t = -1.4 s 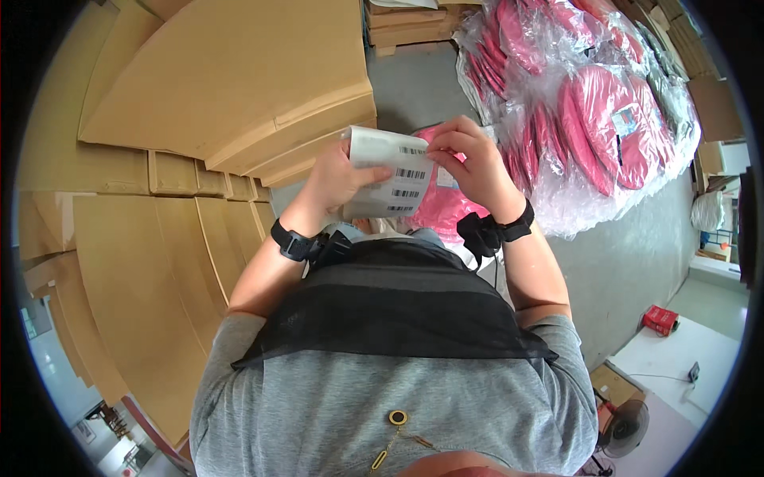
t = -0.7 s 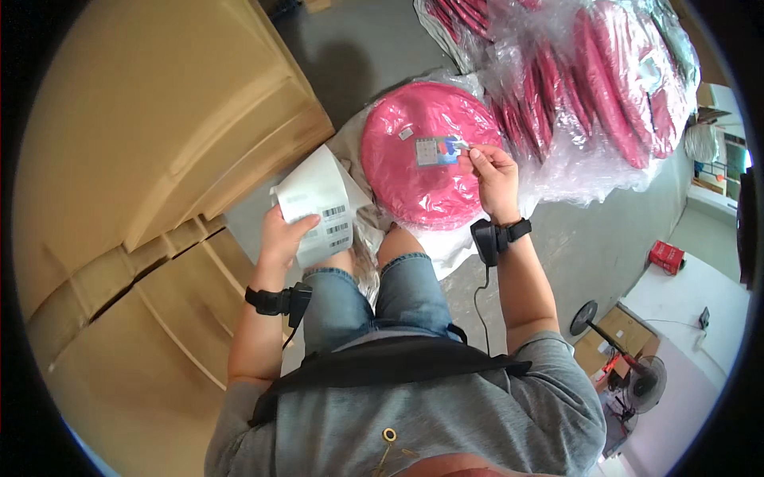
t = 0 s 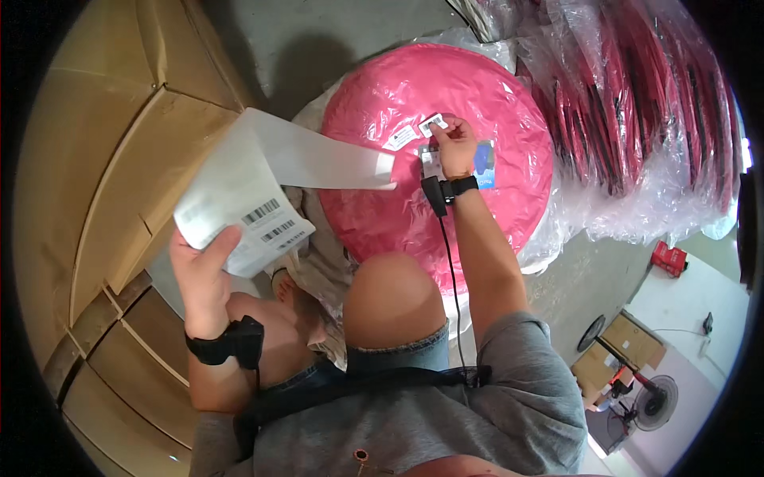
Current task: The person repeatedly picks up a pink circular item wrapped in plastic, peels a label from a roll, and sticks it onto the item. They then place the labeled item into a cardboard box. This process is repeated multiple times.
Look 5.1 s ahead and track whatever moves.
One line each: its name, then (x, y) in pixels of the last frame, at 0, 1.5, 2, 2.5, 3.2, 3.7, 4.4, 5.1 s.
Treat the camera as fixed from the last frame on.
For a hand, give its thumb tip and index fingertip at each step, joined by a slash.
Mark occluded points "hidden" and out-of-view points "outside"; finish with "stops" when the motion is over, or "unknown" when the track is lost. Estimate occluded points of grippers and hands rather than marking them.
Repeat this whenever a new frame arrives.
white barcode label strip: (242, 200) (195, 207) (201, 195) (202, 178) (250, 183) hidden hidden hidden
pink round item in plastic: (434, 165) (434, 165) (434, 165) (434, 165) (423, 149) (488, 131) hidden hidden
small barcode sticker: (432, 124) (425, 122) (420, 123) (423, 121) (401, 93) (470, 41) hidden hidden
left hand: (231, 229)/(209, 191) (164, 232)/(162, 195) (170, 222)/(164, 185) (173, 199)/(170, 167) (229, 205)/(223, 175) unknown
right hand: (433, 126)/(443, 119) (448, 127)/(456, 125) (404, 142)/(432, 113) (482, 211)/(490, 207) (471, 236)/(464, 233) (615, 227)/(621, 228) unknown

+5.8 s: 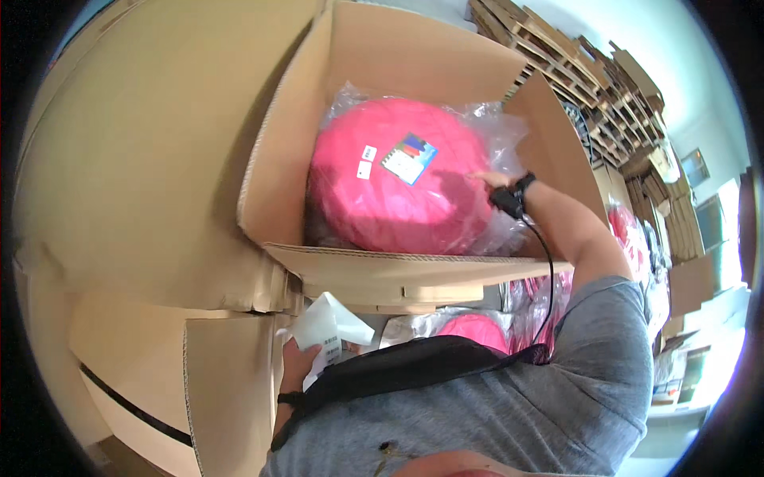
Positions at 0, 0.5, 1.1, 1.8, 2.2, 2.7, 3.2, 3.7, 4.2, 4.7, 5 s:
white barcode label strip: (322, 328) (378, 333) (492, 450) (523, 418) (528, 393) (519, 384) (527, 388) (520, 387) (489, 387) (427, 350) (423, 345)
pink round item in plastic: (401, 174) (461, 203) hidden hidden hidden hidden hidden hidden hidden hidden hidden
small barcode sticker: (369, 153) (428, 189) hidden hidden hidden hidden hidden hidden hidden hidden hidden
small barcode sticker: hidden hidden (514, 446) (537, 417) (544, 392) (535, 384) (538, 394) (532, 398) (516, 381) (494, 352) (475, 341)
left hand: (320, 347)/(312, 334) (372, 340)/(371, 325) (505, 442)/(512, 427) (524, 421)/(527, 405) (529, 400)/(533, 381) (522, 392)/(518, 378) (530, 399)/(528, 389) (520, 398)/(514, 387) (490, 401)/(486, 391) (428, 362)/(422, 353) (420, 347)/(417, 340)
right hand: (468, 175)/(469, 190) (608, 296)/(615, 281) (529, 444)/(521, 440) (546, 415)/(543, 408) (550, 386)/(545, 378) (531, 393)/(533, 388) (535, 399)/(536, 395) (533, 395)/(533, 392) (521, 380)/(519, 381) (495, 352)/(494, 352) (475, 344)/(475, 343)

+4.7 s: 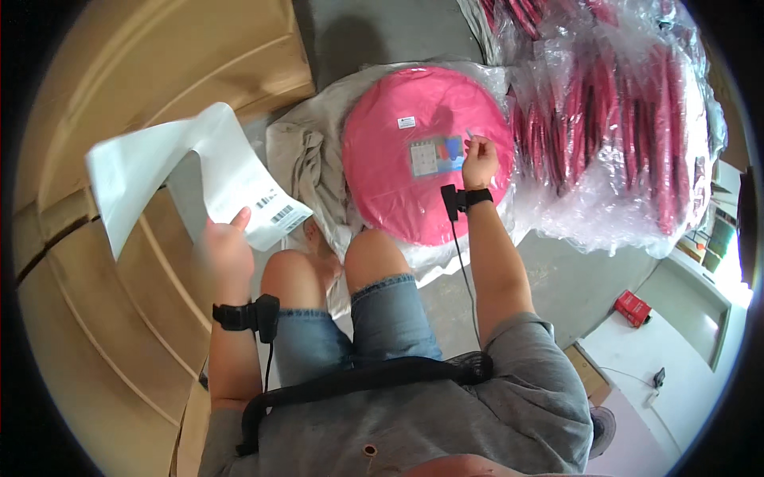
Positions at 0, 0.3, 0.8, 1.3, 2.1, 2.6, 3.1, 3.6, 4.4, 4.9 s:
white barcode label strip: (239, 179) (278, 158) (273, 145) (275, 147) (278, 144) (280, 142) (291, 125) (292, 167) (124, 356) (139, 428)
pink round item in plastic: (427, 155) (427, 155) (427, 155) (427, 155) (427, 155) (427, 155) (419, 152) (421, 158) (536, 128) hidden
small barcode sticker: (472, 137) (434, 119) (427, 117) (423, 120) (427, 120) (422, 123) (412, 122) (414, 122) hidden hidden
left hand: (244, 210)/(234, 189) (267, 166)/(259, 153) (257, 154)/(250, 144) (255, 153)/(250, 142) (257, 151)/(252, 139) (260, 149)/(253, 137) (272, 130)/(267, 120) (282, 171)/(274, 158) (129, 388)/(106, 361) (138, 439)/(126, 431)
right hand: (473, 138)/(472, 137) (435, 125)/(436, 123) (425, 124)/(427, 123) (421, 127)/(423, 124) (400, 134)/(423, 116) (419, 157)/(435, 142) (447, 222)/(436, 224) (443, 229)/(440, 234) (631, 166)/(621, 155) unknown

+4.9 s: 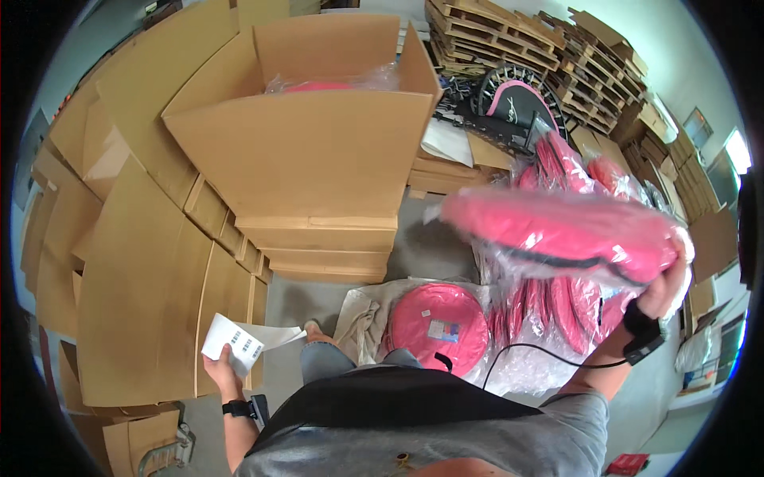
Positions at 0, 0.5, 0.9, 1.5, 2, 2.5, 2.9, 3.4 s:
white barcode label strip: (235, 342) (214, 279) (198, 274) (200, 283) (203, 262) (234, 210) (287, 251) (352, 338)
pink round item in plastic: (561, 233) outside (293, 71) (296, 85) (278, 95) (278, 95) hidden hidden
small barcode sticker: hidden hidden hidden hidden hidden (244, 200) (303, 239) (372, 340)
left hand: (225, 346)/(214, 338) (210, 284)/(202, 276) (199, 288)/(190, 282) (200, 292)/(190, 290) (200, 267)/(191, 263) (227, 201)/(229, 192) (276, 251)/(285, 240) (357, 356)/(363, 338)

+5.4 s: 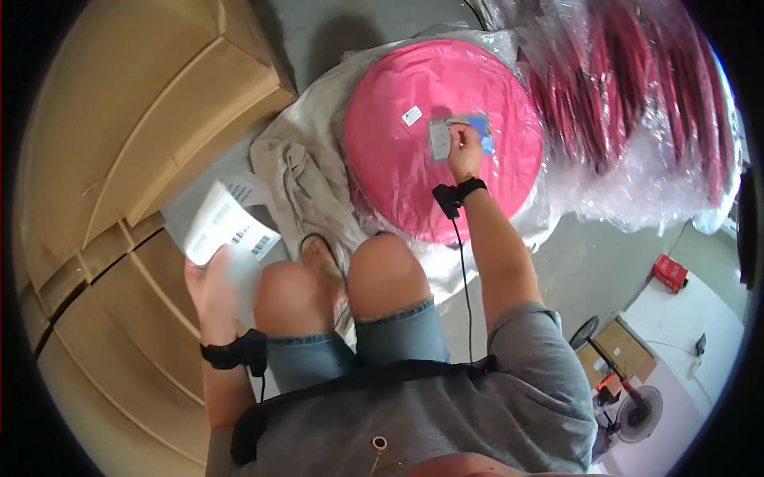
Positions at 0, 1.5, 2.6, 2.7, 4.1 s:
white barcode label strip: (229, 227) hidden (253, 172) (255, 168) (228, 198)
pink round item in plastic: (442, 141) (442, 141) (442, 141) (451, 134) (472, 111)
small barcode sticker: (458, 122) (428, 104) (423, 105) (423, 105) (395, 78)
right hand: (455, 130)/(454, 129) (427, 117)/(427, 111) (470, 207)/(478, 209) (466, 219)/(469, 224) (492, 163)/(487, 167)

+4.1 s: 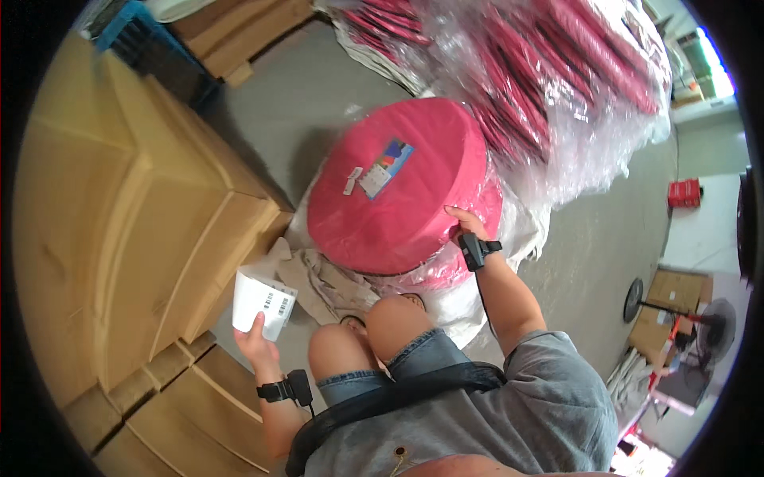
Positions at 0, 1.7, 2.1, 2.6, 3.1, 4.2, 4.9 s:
white barcode label strip: (264, 301) outside outside outside hidden hidden outside
left hand: (258, 318)/(245, 307) outside outside outside unknown

